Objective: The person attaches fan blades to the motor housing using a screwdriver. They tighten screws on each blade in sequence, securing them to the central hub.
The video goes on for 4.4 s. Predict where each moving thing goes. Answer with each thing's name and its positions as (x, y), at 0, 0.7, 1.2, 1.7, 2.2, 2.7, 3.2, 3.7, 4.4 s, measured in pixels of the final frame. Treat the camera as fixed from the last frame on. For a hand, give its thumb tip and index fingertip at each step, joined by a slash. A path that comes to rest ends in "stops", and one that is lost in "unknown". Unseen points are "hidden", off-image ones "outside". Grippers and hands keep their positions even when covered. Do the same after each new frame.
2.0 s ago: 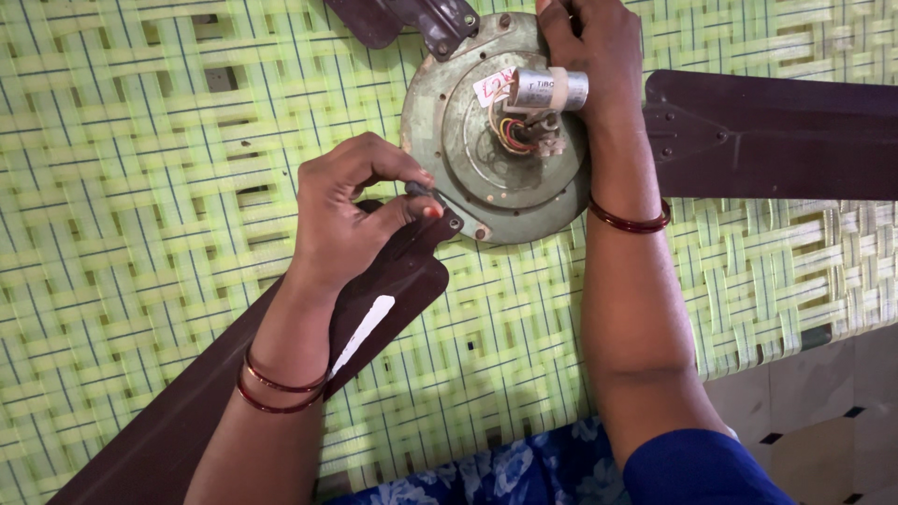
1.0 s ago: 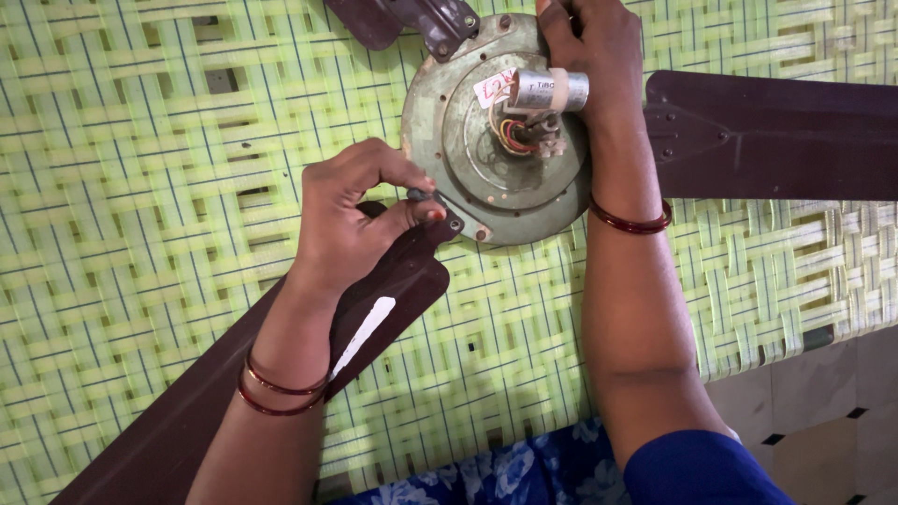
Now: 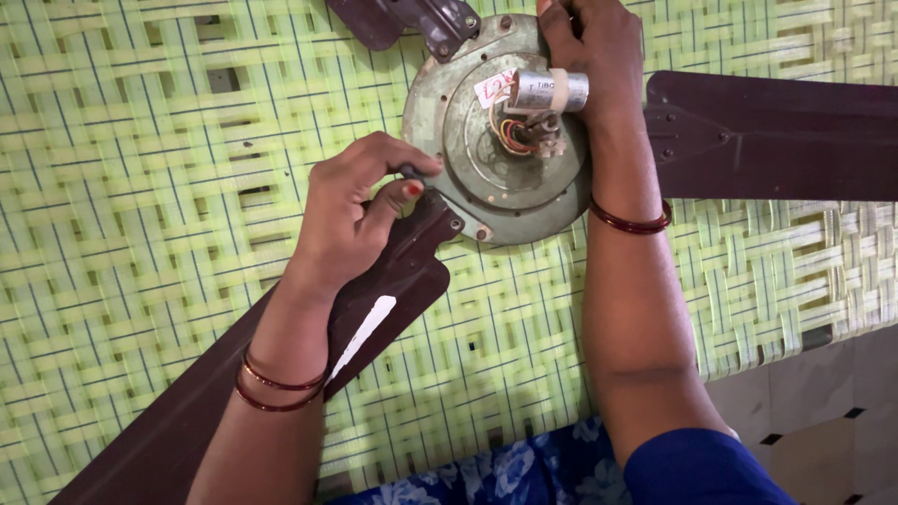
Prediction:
left hand: (412, 180)/(433, 164) (411, 177)/(431, 165) (429, 191)/(424, 177) (437, 200)/(428, 169) (438, 198)/(427, 157) (429, 184)/(429, 149) (438, 192)/(436, 140) (407, 166)/(427, 149) (408, 170)/(421, 165)

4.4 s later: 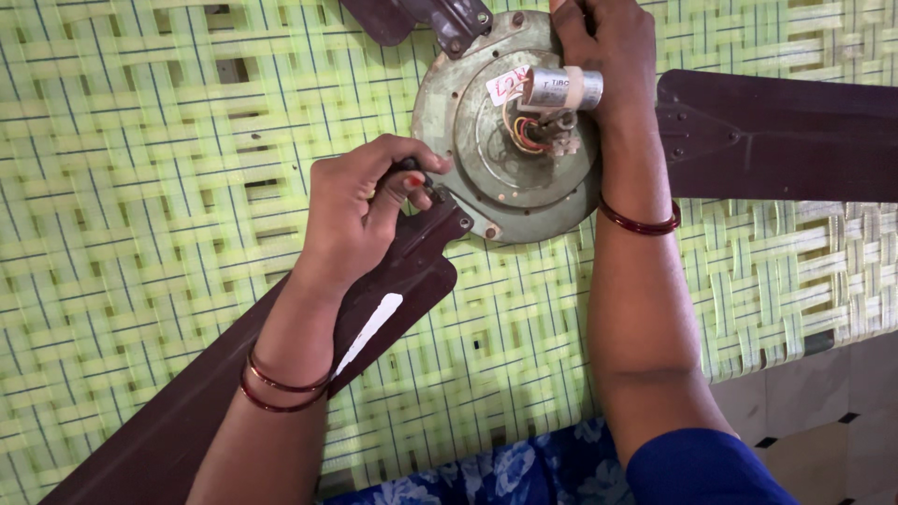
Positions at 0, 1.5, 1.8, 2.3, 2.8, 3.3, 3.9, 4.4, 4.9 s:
left hand: (417, 168)/(430, 164) (443, 187)/(417, 176) (439, 177)/(412, 169) (421, 170)/(437, 128) (425, 174)/(436, 164) (429, 175)/(435, 165) (441, 183)/(419, 169) (429, 171)/(441, 131) (429, 174)/(439, 136)

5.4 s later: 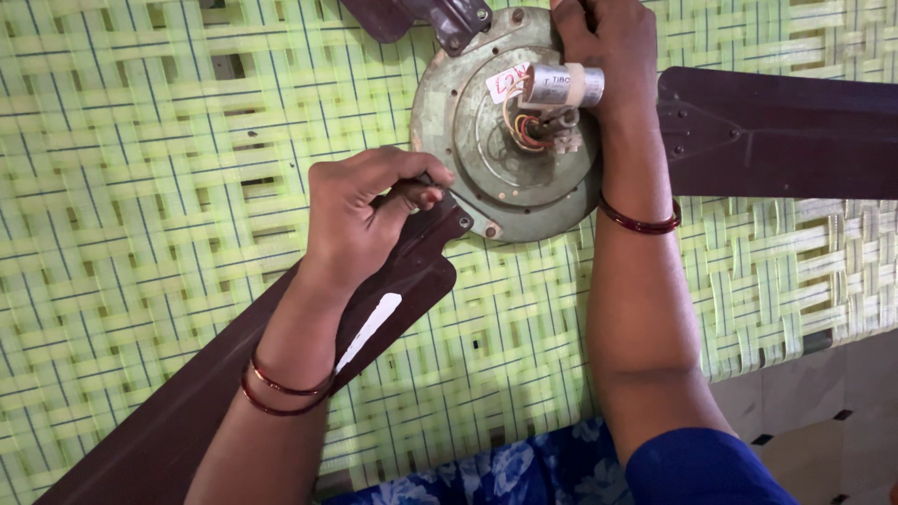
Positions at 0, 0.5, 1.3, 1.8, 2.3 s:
left hand: (423, 186)/(443, 171) (434, 187)/(435, 172) (436, 179)/(449, 157) (443, 187)/(415, 176) (410, 182)/(455, 140)

